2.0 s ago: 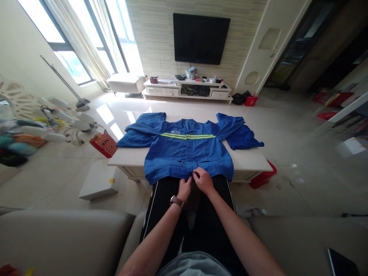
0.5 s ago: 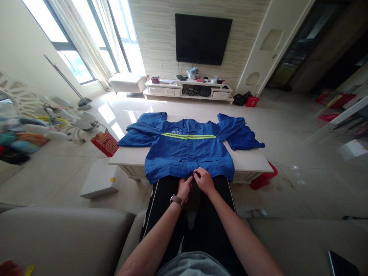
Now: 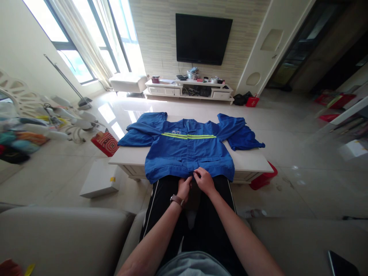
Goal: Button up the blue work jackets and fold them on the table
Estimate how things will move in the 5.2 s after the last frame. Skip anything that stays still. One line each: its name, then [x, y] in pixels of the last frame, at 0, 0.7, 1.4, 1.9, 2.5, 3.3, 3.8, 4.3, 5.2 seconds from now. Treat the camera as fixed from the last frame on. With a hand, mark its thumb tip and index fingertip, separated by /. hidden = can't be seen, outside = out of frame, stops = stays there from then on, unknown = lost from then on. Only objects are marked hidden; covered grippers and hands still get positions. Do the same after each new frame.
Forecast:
left hand: [194, 175]/[192, 179] [192, 174]/[191, 180] [190, 177]/[189, 181] [189, 178]/[187, 184] [188, 163]/[187, 165] [187, 159]/[187, 158] [188, 159]/[187, 159] [187, 160]/[187, 159] [191, 160]/[189, 160]
right hand: [194, 172]/[193, 175] [196, 171]/[194, 174] [208, 150]/[206, 152] [203, 148]/[201, 150] [200, 157]/[201, 159] [197, 143]/[196, 143] [192, 155]/[190, 155] [192, 157]/[192, 156] [192, 156]/[192, 157]

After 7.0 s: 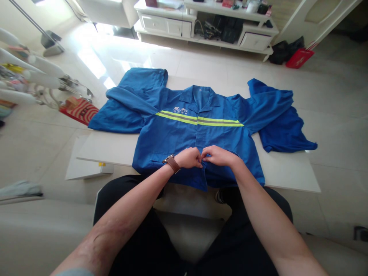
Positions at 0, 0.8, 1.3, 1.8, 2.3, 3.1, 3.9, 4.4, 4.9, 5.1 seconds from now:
left hand: [201, 167]/[200, 166] [201, 169]/[200, 167] [200, 171]/[200, 168] [195, 166]/[195, 165] [196, 157]/[198, 158] [196, 158]/[197, 158] [195, 151]/[199, 149] stops
right hand: [204, 160]/[200, 162] [205, 163]/[203, 164] [207, 162]/[206, 163] [214, 160]/[212, 163] [202, 156]/[198, 155] [201, 156]/[200, 156] [203, 151]/[201, 152] [204, 148]/[203, 148] [201, 150]/[200, 151] [204, 148]/[202, 149]

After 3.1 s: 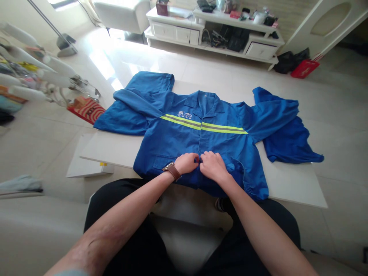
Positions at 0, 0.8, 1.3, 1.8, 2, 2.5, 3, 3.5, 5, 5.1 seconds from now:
blue work jacket with reflective stripes: [201, 140] [201, 140] [202, 140] [202, 140] [202, 140] [202, 140] [202, 141] [201, 141] [199, 150] [200, 149]
left hand: [198, 164]/[199, 164] [197, 157]/[201, 155] [197, 158]/[202, 156] [199, 157]/[202, 155] [199, 156]/[204, 155] [198, 156]/[204, 155] [196, 159]/[202, 157] [196, 164]/[202, 165] [195, 180]/[197, 178] [196, 181]/[197, 178]
right hand: [204, 162]/[202, 162] [206, 157]/[204, 158] [207, 155]/[206, 154] [204, 156]/[203, 158] [207, 154]/[205, 155] [207, 152]/[206, 152] [216, 145]/[215, 147] [213, 155]/[213, 160] [205, 164]/[206, 163] [204, 167]/[205, 165]

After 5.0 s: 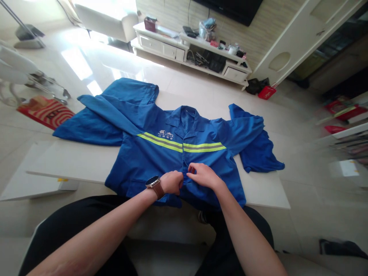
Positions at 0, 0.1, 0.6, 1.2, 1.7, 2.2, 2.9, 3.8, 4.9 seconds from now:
left hand: [178, 193]/[180, 190] [178, 193]/[180, 190] [180, 195]/[179, 189] [187, 169]/[182, 166] [186, 159]/[186, 156] [183, 159]/[186, 158] [182, 156]/[186, 157] stops
right hand: [188, 175]/[189, 174] [187, 177]/[188, 176] [184, 174]/[187, 172] [191, 160]/[192, 162] [193, 157]/[192, 160] [192, 156]/[191, 158] [191, 156]/[187, 157] stops

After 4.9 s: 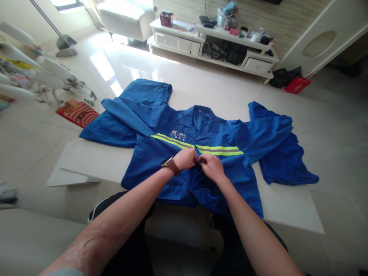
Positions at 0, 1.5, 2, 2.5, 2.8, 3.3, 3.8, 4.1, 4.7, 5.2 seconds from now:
left hand: [191, 162]/[195, 165] [192, 161]/[193, 158] [194, 152]/[197, 149] [202, 150]/[201, 146] [202, 150]/[202, 146] [200, 149]/[201, 146] [198, 148]/[200, 145] [199, 149]/[202, 148] stops
right hand: [201, 162]/[197, 161] [214, 156]/[207, 153] [212, 156]/[202, 151] [213, 155]/[205, 152] [201, 155]/[204, 149] [210, 151]/[206, 150] [205, 150]/[204, 150] [206, 148]/[201, 148] stops

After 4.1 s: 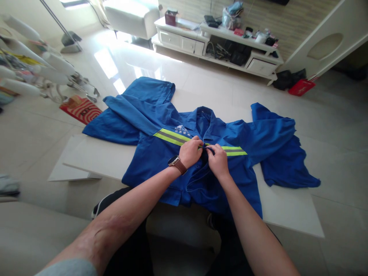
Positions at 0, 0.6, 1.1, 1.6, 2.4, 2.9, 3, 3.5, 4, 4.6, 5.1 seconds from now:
left hand: [201, 148]/[204, 148] [201, 149]/[203, 149] [201, 149]/[204, 149] [199, 149]/[202, 149] [200, 149]/[203, 149] [199, 149]/[202, 148] [199, 148]/[202, 147] [200, 147]/[203, 148] [197, 150]/[201, 150] [194, 146]/[197, 143] [199, 158]/[203, 148]
right hand: [208, 148]/[203, 148] [207, 147]/[203, 147] [206, 146]/[204, 147] [205, 147]/[202, 146] [205, 146]/[203, 146] [205, 146]/[203, 145] [204, 148]/[202, 146] [206, 147]/[202, 146] [211, 140]/[209, 143] [241, 142]/[235, 149] [236, 145]/[233, 139]

